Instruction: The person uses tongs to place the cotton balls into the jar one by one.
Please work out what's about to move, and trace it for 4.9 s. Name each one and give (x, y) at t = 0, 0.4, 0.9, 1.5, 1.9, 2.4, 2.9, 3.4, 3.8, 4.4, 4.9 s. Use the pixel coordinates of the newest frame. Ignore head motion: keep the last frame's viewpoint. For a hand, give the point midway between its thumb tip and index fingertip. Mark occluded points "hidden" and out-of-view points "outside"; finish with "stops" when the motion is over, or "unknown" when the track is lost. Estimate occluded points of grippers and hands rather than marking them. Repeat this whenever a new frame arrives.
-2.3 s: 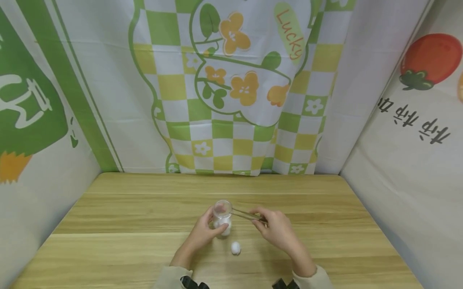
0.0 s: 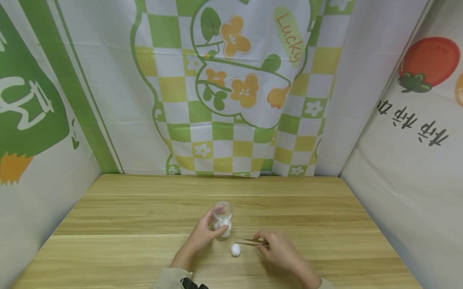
metal tweezers: (252, 242) (252, 246) (250, 248) (249, 250) (248, 251) (248, 245) (250, 238) (249, 231) (248, 226) (248, 222) (245, 212)
white cotton ball: (236, 250) (236, 250) (235, 251) (234, 253) (234, 254) (234, 249) (235, 240) (234, 231) (233, 227) (232, 221) (228, 211)
right hand: (248, 242) (248, 245) (247, 248) (245, 250) (245, 250) (245, 244) (246, 239) (247, 230) (247, 226) (246, 222) (242, 214)

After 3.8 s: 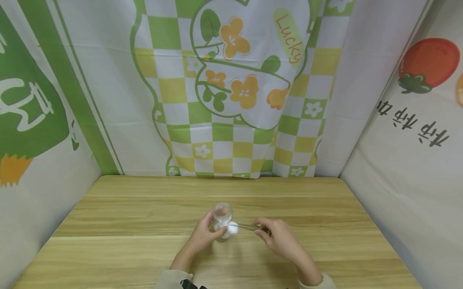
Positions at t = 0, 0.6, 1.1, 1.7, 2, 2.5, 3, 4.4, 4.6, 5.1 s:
metal tweezers: (248, 227) (247, 223) (244, 214) (242, 209) (241, 209) (239, 211) (239, 215) (252, 209) stops
white cotton ball: (233, 228) (232, 222) (228, 212) (225, 207) (223, 207) (221, 208) (223, 213) hidden hidden hidden
right hand: (246, 227) (246, 224) (242, 215) (239, 211) (238, 211) (236, 212) (235, 215) (247, 211) (247, 210) (249, 206)

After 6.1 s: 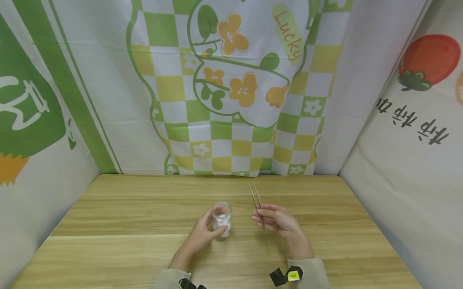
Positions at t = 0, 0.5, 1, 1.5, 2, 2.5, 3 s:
metal tweezers: (258, 206) (259, 212) (258, 217) (255, 223) (251, 233) stops
right hand: (249, 207) (249, 207) (249, 211) (246, 219) (245, 225) (244, 229) (244, 231)

